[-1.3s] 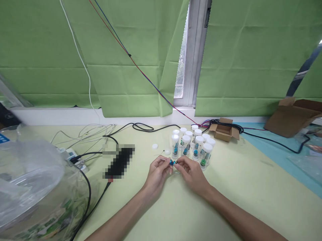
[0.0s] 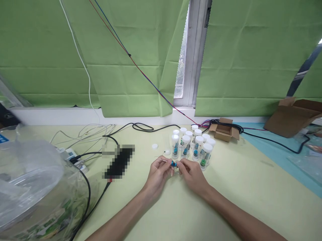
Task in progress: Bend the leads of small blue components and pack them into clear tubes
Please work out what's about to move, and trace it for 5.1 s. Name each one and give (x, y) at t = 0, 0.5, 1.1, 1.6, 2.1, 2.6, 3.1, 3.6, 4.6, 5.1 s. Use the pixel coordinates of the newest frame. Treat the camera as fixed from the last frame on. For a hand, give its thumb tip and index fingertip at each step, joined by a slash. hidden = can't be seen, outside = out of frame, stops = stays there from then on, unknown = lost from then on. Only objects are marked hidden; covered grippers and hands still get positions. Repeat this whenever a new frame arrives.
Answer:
small blue component with metal lead: (174, 163) (174, 163) (172, 163) (175, 164) (172, 162) (175, 164) (173, 162) (174, 164) (177, 167) (180, 173)
left hand: (172, 160)/(170, 164) (172, 159)/(170, 164) (172, 159)/(170, 163) (172, 160)/(170, 164) (171, 159)/(169, 162) (172, 160)/(171, 164) (171, 159)/(169, 162) (173, 160)/(171, 163) (178, 166)/(180, 162) (182, 175)/(186, 172)
right hand: (178, 162)/(180, 174) (180, 159)/(180, 171) (177, 163)/(178, 170) (179, 160)/(180, 171) (176, 165)/(176, 167) (179, 160)/(180, 174) (176, 164)/(176, 167) (177, 159)/(177, 171) (188, 150)/(181, 159) (183, 154)/(181, 162)

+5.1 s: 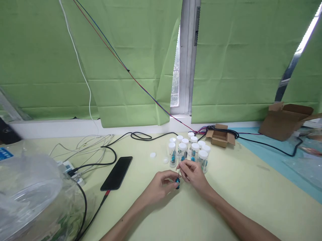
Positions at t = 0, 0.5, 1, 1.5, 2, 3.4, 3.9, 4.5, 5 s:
small blue component with metal lead: (178, 182) (175, 189) (172, 191) (170, 193) (174, 158) (169, 170) (169, 172) (169, 173) (167, 171)
clear uncapped plastic tube: (165, 155) (165, 155) (164, 154) (153, 159) (157, 168) (164, 171) (165, 173) (166, 174) (164, 172)
left hand: (180, 183)/(184, 181) (163, 160)/(159, 151) (168, 162)/(164, 152) (159, 163)/(158, 162) (160, 169)/(162, 167) (164, 174)/(167, 174) (166, 176)/(169, 175) (166, 178)/(169, 177) (166, 175)/(167, 175)
right hand: (180, 162)/(178, 171) (174, 172)/(173, 180) (170, 180)/(170, 187) (170, 182)/(175, 193) (188, 145)/(186, 153) (182, 160)/(184, 169) (181, 162)/(185, 171) (180, 164)/(186, 172) (184, 158)/(180, 160)

